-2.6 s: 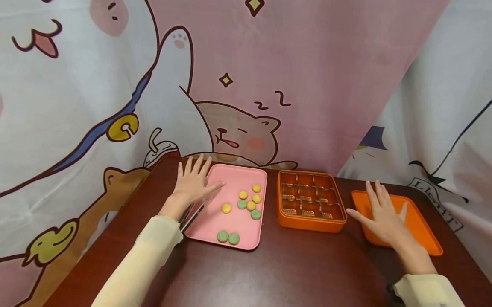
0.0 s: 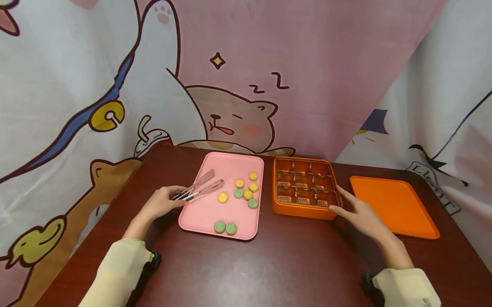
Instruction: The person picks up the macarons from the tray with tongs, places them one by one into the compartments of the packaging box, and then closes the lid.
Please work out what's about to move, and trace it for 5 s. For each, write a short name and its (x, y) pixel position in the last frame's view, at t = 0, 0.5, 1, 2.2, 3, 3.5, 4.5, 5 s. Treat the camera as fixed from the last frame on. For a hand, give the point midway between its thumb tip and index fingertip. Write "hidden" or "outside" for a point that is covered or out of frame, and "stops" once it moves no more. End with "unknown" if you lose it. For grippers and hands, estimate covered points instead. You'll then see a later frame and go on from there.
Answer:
metal tongs: (196, 189) (198, 188) (198, 188) (195, 216) (196, 217) (197, 212) (213, 197) (232, 188)
green macaron: (220, 227) (220, 227) (220, 227) (220, 227) (218, 217) (218, 208) (235, 191) (254, 181)
left hand: (191, 196) (192, 196) (191, 196) (186, 222) (187, 224) (187, 219) (202, 206) (223, 196)

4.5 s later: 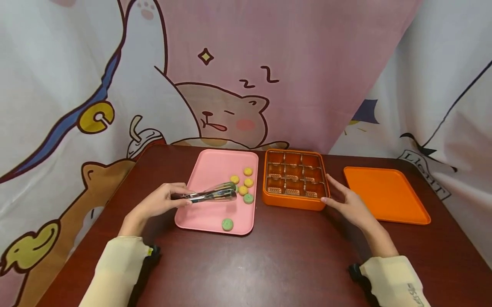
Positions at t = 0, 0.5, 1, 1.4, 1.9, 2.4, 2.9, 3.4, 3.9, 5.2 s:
metal tongs: (206, 194) (224, 185) (246, 176) (255, 174) (268, 176) (276, 177) (282, 181) (290, 182) stops
green macaron: (230, 188) (248, 177) (268, 168) (277, 166) (290, 169) (298, 171) (304, 174) (311, 176) (314, 178) (312, 195)
left hand: (197, 204) (217, 193) (240, 183) (250, 180) (261, 183) (269, 184) (275, 188) (282, 189) stops

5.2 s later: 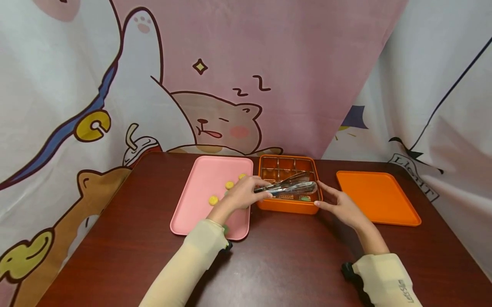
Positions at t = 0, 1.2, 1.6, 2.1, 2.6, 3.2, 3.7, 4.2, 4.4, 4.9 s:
metal tongs: (286, 186) (254, 179) (235, 183) (219, 191) (210, 199) (205, 208) (202, 216) (199, 222) stops
left hand: (278, 192) (247, 188) (228, 192) (214, 200) (204, 208) (198, 216) (195, 223) (192, 226) stops

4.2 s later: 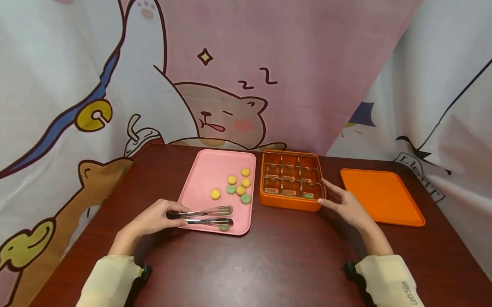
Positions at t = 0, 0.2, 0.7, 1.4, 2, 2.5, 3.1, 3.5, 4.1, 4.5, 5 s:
metal tongs: (201, 217) (201, 218) (202, 220) (205, 217) (209, 205) (216, 197) (230, 183) (242, 180) (254, 178) (261, 177) (268, 179)
green macaron: (224, 226) (224, 226) (224, 226) (227, 218) (232, 201) (239, 194) (253, 180) (263, 176) (274, 175) (282, 174) (288, 177)
left hand: (194, 221) (194, 223) (195, 224) (197, 221) (200, 210) (207, 202) (224, 189) (234, 184) (246, 182) (253, 182) (260, 183)

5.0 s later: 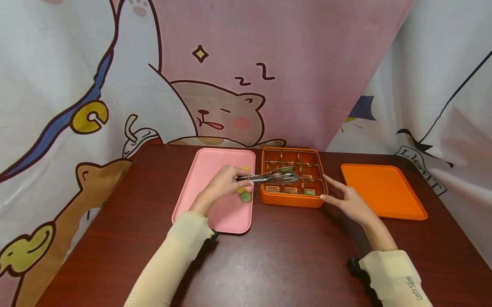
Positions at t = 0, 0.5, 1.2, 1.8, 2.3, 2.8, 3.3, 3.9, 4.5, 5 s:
metal tongs: (268, 177) (272, 180) (270, 176) (257, 175) (241, 174) (226, 174) (214, 178) (202, 182) (194, 188) (189, 194)
green macaron: (288, 174) (293, 180) (293, 191) stops
left hand: (259, 181) (264, 184) (261, 183) (249, 181) (234, 181) (219, 181) (208, 185) (195, 189) (187, 196) (184, 200)

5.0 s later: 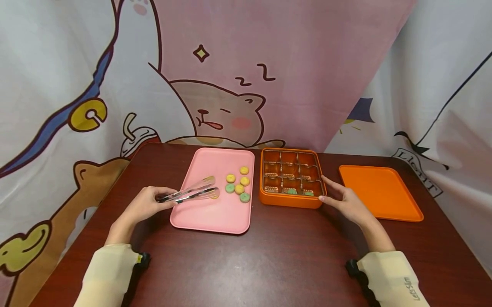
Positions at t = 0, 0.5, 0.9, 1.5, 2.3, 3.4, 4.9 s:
metal tongs: (188, 194) (189, 194) (190, 195) (192, 194) (197, 185) (221, 173) (246, 175)
yellow macaron: (214, 194) (214, 194) (214, 191) (214, 190) (217, 179) (241, 168) (265, 171)
left hand: (182, 200) (182, 201) (183, 202) (182, 201) (187, 193) (211, 180) (235, 180)

